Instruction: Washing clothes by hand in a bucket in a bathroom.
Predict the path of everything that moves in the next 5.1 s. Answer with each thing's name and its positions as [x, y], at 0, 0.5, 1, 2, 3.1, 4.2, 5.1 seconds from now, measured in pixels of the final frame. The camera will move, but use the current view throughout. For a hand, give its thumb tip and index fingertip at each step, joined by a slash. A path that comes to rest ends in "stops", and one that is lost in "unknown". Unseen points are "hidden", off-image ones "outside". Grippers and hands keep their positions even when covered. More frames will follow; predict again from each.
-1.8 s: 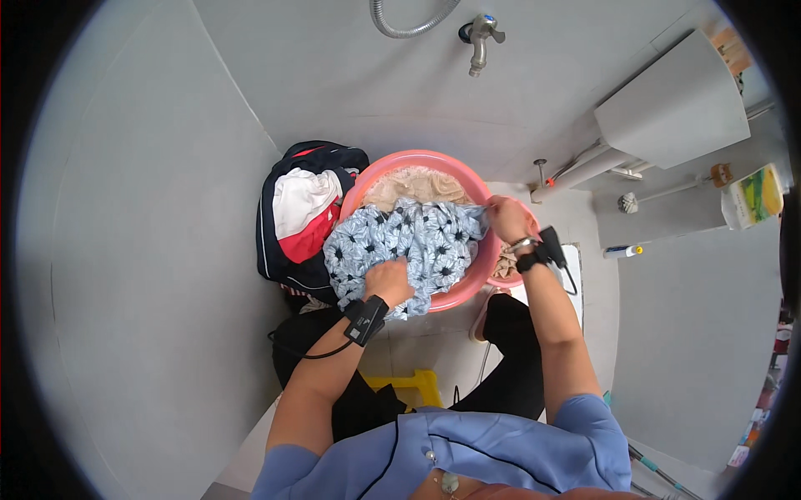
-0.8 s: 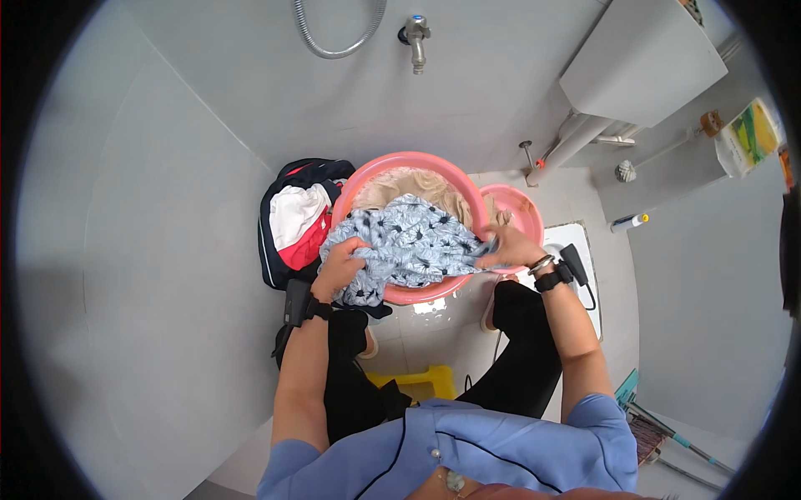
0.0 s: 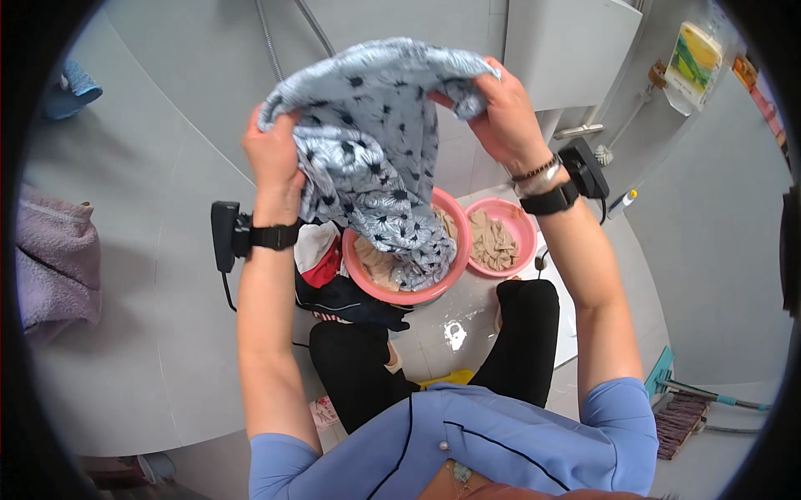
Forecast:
light blue floral garment: [373, 144] [403, 248] [398, 260] [414, 236] [409, 250] [418, 232] [413, 238]
left hand: [298, 115]/[296, 99] [398, 268]/[400, 245] [409, 281]/[411, 255] [389, 243]/[397, 238] [385, 234]/[386, 229] [413, 256]/[404, 235] [389, 247]/[397, 243]
right hand: [472, 72]/[459, 68] [431, 257]/[436, 235] [426, 275]/[427, 262] [395, 252]/[400, 243] [403, 232]/[403, 221] [432, 200]/[430, 196] [385, 259]/[386, 244]

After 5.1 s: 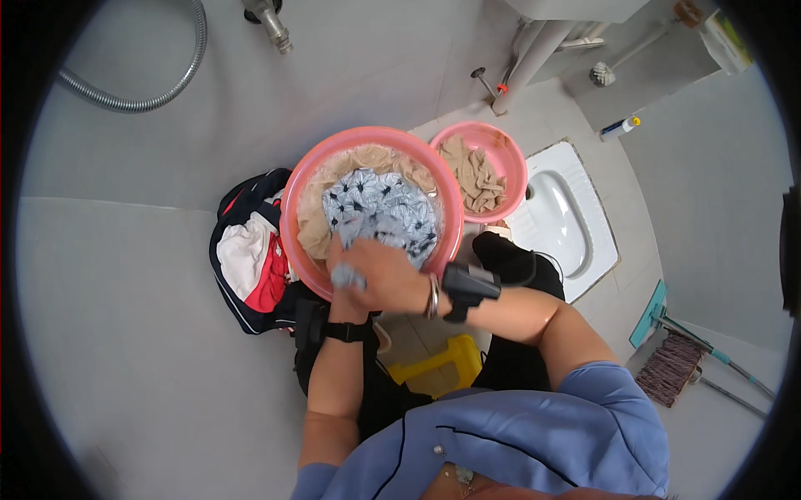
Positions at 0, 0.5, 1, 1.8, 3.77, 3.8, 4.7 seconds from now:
left hand: [349, 233]/[359, 221] [369, 232]/[353, 206] [334, 231]/[332, 197] [356, 227]/[369, 213] [328, 237]/[325, 220] [319, 232]/[321, 213] [318, 216]/[321, 201]
right hand: [350, 270]/[347, 247] [384, 225]/[381, 203] [394, 207]/[388, 173] [373, 217]/[375, 194] [416, 185]/[401, 171] stops

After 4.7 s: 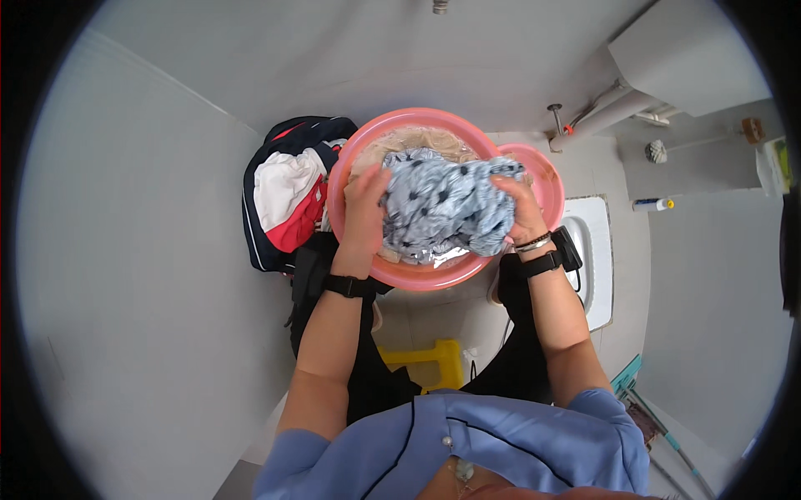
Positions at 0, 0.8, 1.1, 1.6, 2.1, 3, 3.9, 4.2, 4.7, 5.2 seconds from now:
light blue floral garment: [441, 204] [433, 210] [432, 212] [438, 222] [416, 197] [504, 121] [425, 212] [424, 214] [436, 201] [444, 184]
left hand: [378, 176]/[381, 164] [402, 241]/[399, 226] [424, 198]/[407, 185] [426, 215]/[424, 217] [425, 200]/[441, 201] [301, 214]/[308, 202] [341, 204]/[343, 198] [355, 206]/[360, 200] [359, 190]/[365, 186] [344, 188]/[350, 183]
right hand: [487, 184]/[477, 170] [480, 212]/[478, 192] [475, 251]/[460, 236] [491, 257]/[476, 242] [430, 219]/[433, 205] unknown

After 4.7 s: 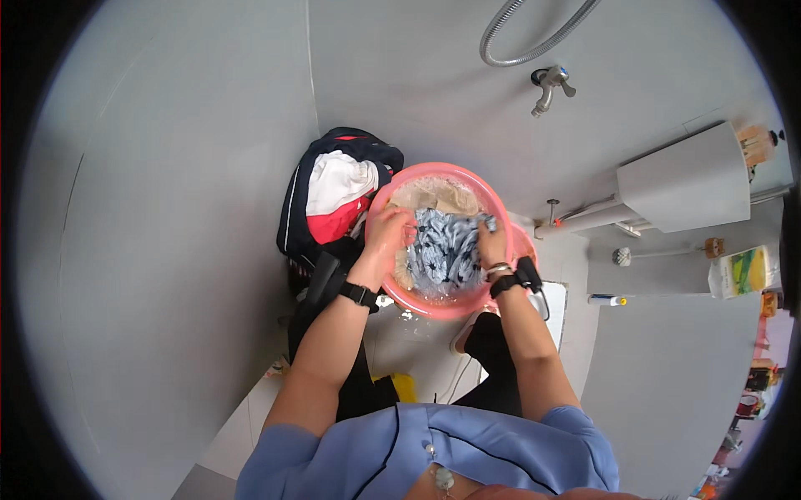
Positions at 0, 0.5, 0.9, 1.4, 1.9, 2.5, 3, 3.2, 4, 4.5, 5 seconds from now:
light blue floral garment: [447, 247] [494, 230] [439, 245] [477, 235] [456, 244] [474, 247] [474, 239] [474, 242] [461, 241] [454, 249] [450, 248]
left hand: [408, 214]/[411, 213] [398, 207]/[401, 205] [407, 210]/[408, 211] [454, 226]/[484, 252] [438, 222]/[456, 235] [432, 230]/[443, 235] [435, 221]/[448, 220] [438, 230]/[448, 234] [431, 216]/[444, 218] [435, 225]/[443, 220] [435, 225]/[444, 224]
right hand: [480, 222]/[486, 217] [557, 217]/[571, 202] [449, 261]/[459, 236] [514, 234]/[525, 214] [428, 278]/[437, 270] [432, 252]/[440, 252] [457, 250]/[464, 235] [435, 262]/[441, 253] [454, 240]/[466, 222] [460, 231]/[463, 223] [461, 230]/[463, 227]

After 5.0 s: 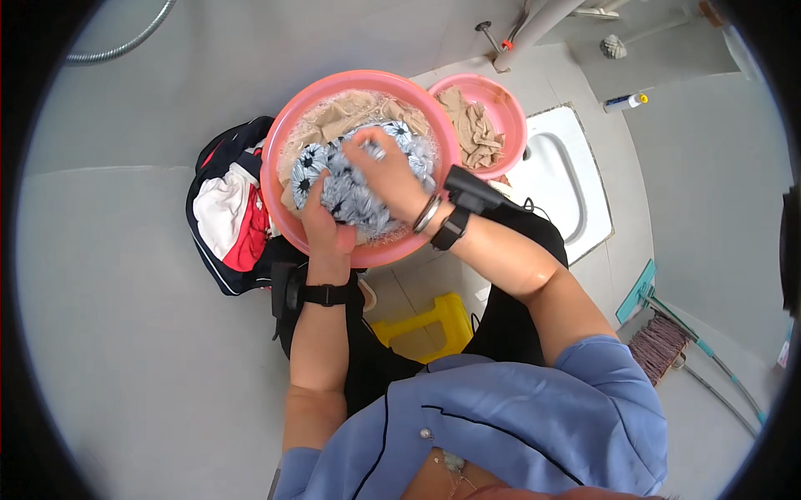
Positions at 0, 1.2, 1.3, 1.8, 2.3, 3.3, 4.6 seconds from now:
light blue floral garment: [354, 181] [376, 180] [371, 201] [337, 199] [326, 197] [361, 190] [381, 196]
left hand: [320, 172]/[334, 159] [299, 168]/[357, 142] [276, 176]/[330, 144] [295, 164]/[321, 159] [317, 159]/[338, 150] [389, 174]/[388, 180] [214, 225]/[223, 200]
right hand: [346, 157]/[349, 149] [409, 211]/[386, 154] [426, 230]/[395, 188] [373, 223]/[345, 182] [350, 222]/[347, 214] [365, 166]/[375, 161] unknown

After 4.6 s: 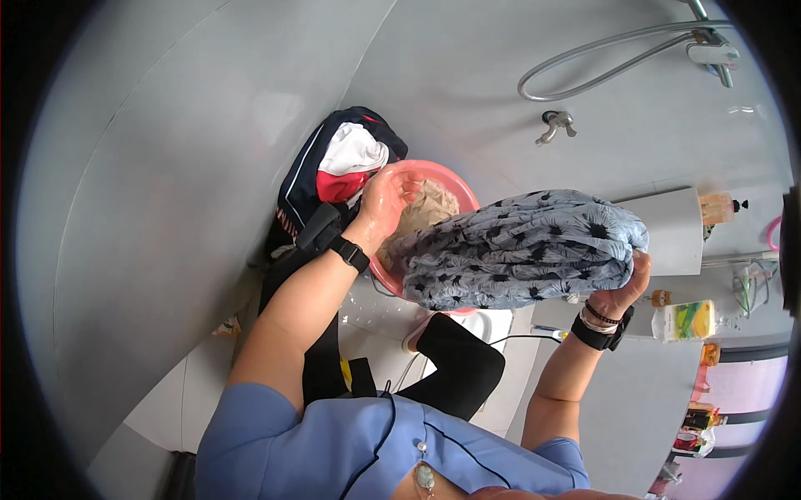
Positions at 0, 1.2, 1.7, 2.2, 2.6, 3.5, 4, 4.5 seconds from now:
light blue floral garment: [519, 252] [415, 258] [472, 247] [446, 248] [430, 232] [438, 228] [434, 229] [437, 235]
left hand: [397, 164]/[414, 164] [418, 204]/[419, 208] [442, 196]/[474, 220] [441, 204]/[447, 210] [441, 237]/[441, 236] [441, 205]/[444, 214] stops
right hand: [636, 250]/[621, 221] [423, 237]/[425, 221] [506, 264]/[506, 234] [479, 252]/[485, 228] [437, 241]/[445, 238] [432, 255]/[440, 245] [440, 245]/[453, 229] [449, 243]/[454, 231]

